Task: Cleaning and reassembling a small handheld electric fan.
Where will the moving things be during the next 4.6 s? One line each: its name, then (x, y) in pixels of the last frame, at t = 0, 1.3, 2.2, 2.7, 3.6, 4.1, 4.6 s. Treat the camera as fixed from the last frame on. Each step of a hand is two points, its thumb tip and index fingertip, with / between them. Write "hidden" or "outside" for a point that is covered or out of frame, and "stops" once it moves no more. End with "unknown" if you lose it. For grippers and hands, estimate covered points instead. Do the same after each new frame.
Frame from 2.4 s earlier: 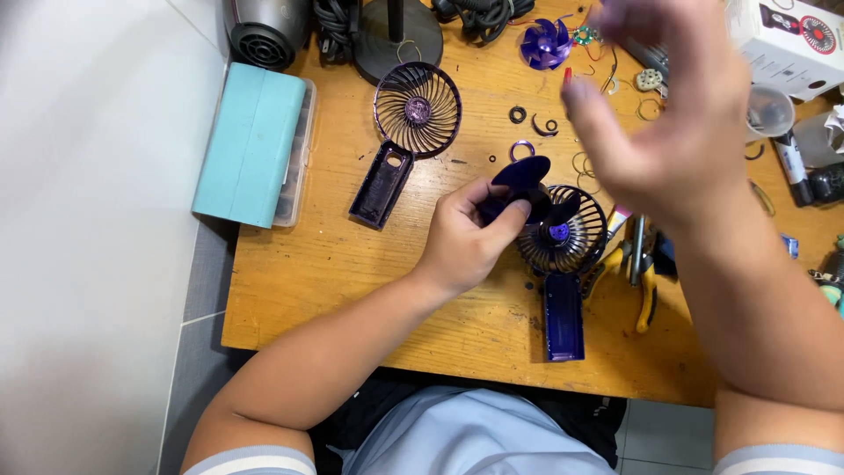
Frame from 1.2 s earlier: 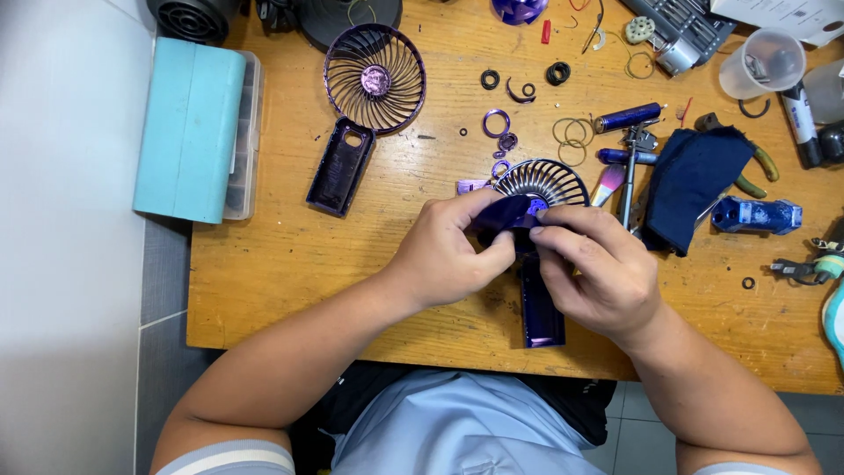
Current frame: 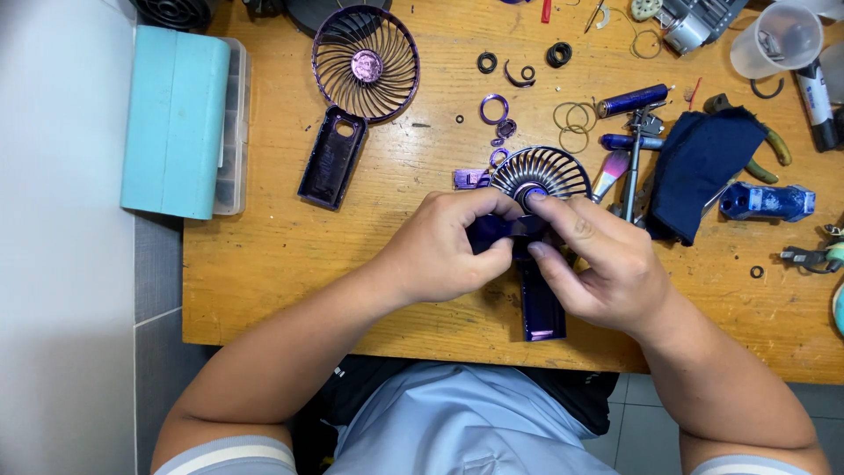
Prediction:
right hand: (538, 242)/(531, 201) (538, 245)/(523, 205) (536, 249)/(546, 182) (533, 241)/(544, 188) (546, 233)/(539, 193) (541, 234)/(538, 203) (540, 231)/(538, 206)

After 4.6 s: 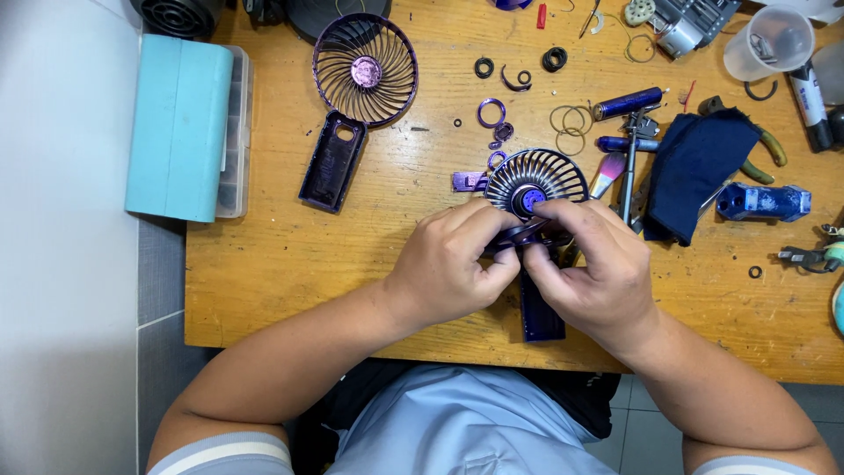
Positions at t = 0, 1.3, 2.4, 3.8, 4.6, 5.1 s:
dark purple three-blade fan propeller: (522, 236) (524, 238) (519, 211) (523, 231) (535, 226) (536, 228)
left hand: (505, 245)/(515, 227) (507, 246)/(513, 230) (494, 220)/(513, 220) (495, 231)/(495, 237) (522, 256)/(543, 228) (523, 256)/(542, 230)

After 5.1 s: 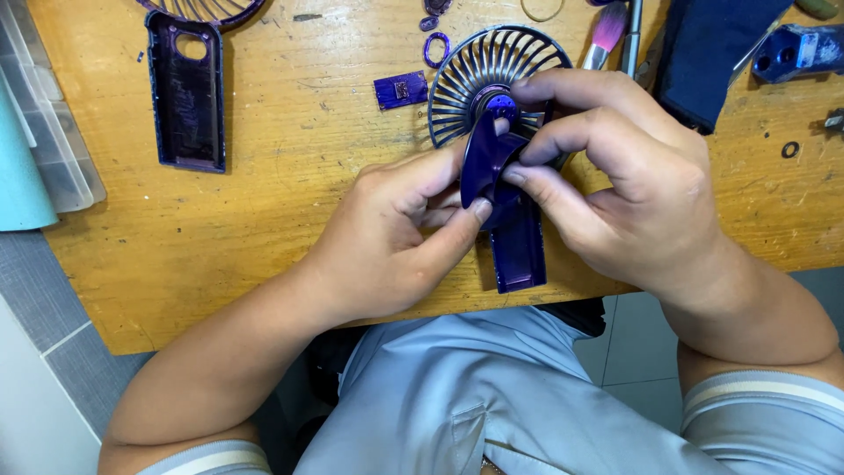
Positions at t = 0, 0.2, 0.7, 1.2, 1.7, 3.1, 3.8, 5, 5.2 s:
dark purple three-blade fan propeller: (501, 161) (500, 160) (500, 162) (503, 167) (499, 185) (484, 171) (485, 168) (483, 168) (470, 158)
left hand: (487, 205)/(511, 161) (484, 202)/(509, 147) (481, 197)/(491, 190) (483, 211)/(503, 163) (485, 215)/(496, 150) (465, 196)/(486, 148) (462, 190)/(476, 149) (467, 193)/(483, 171) (459, 186)/(466, 190)
right hand: (506, 159)/(532, 155) (511, 154)/(541, 150) (503, 161)/(538, 153) (508, 173)/(542, 165) (509, 177)/(564, 141) (504, 173)/(520, 148) (501, 168)/(514, 149) (500, 169)/(540, 151) (496, 165)/(493, 174)

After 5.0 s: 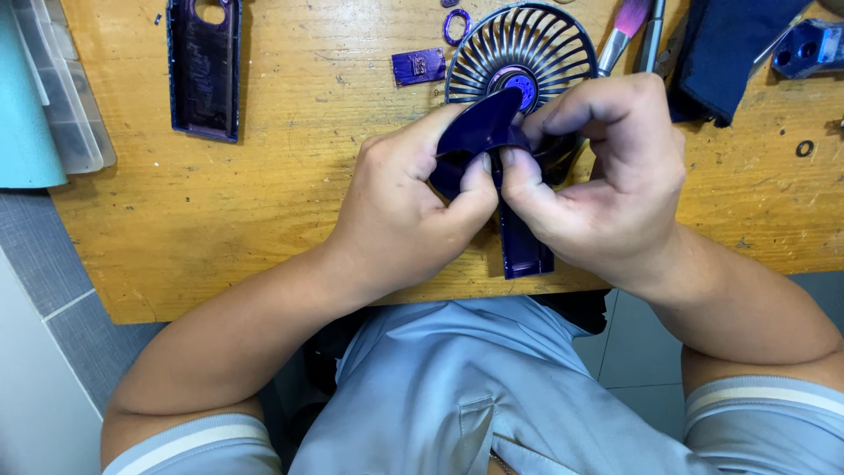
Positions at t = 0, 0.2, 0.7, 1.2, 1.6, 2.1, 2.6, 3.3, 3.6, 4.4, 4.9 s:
dark purple three-blade fan propeller: (498, 140) (486, 129) (488, 119) (501, 131) (503, 135) (494, 145) (491, 142) (489, 137) (488, 136) (490, 149) (483, 149)
left hand: (481, 164)/(499, 143) (473, 158)/(480, 161) (472, 150)/(489, 125) (475, 151)/(503, 109) (477, 154)/(502, 118) (471, 163)/(484, 129) (475, 162)/(475, 159) (479, 160)/(487, 150) (477, 159)/(497, 138) (477, 170)/(479, 156) (474, 175)/(486, 153)
right hand: (515, 144)/(557, 125) (512, 138)/(509, 146) (510, 140)/(545, 116) (509, 142)/(529, 92) (517, 143)/(528, 107) (517, 142)/(518, 122) (513, 144)/(518, 127) (511, 150)/(553, 93) (508, 148)/(552, 105) (510, 154)/(552, 153) (504, 163)/(492, 152)

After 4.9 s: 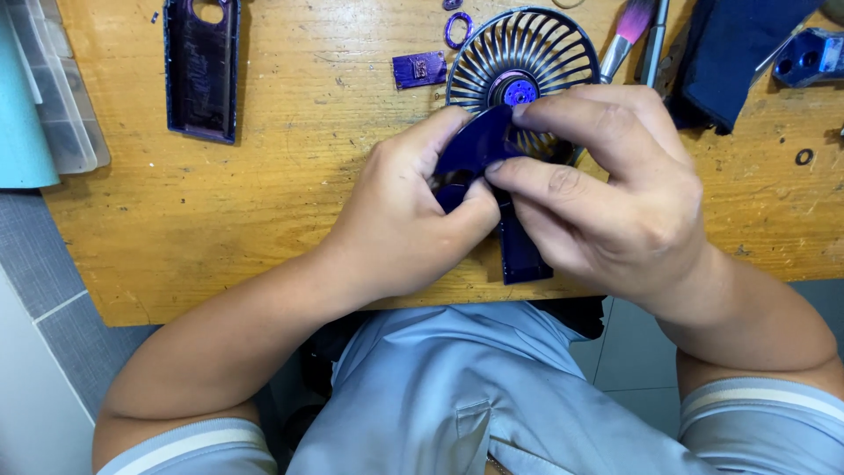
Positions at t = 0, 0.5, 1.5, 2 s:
dark purple three-blade fan propeller: (488, 158) (488, 167) (502, 165) (516, 162)
left hand: (478, 184)/(491, 162) (487, 180)/(517, 139) (477, 176)/(529, 132) (502, 190)/(542, 129)
right hand: (509, 173)/(497, 161) (524, 173)/(520, 162) (519, 173)/(526, 154) (519, 175)/(525, 153)

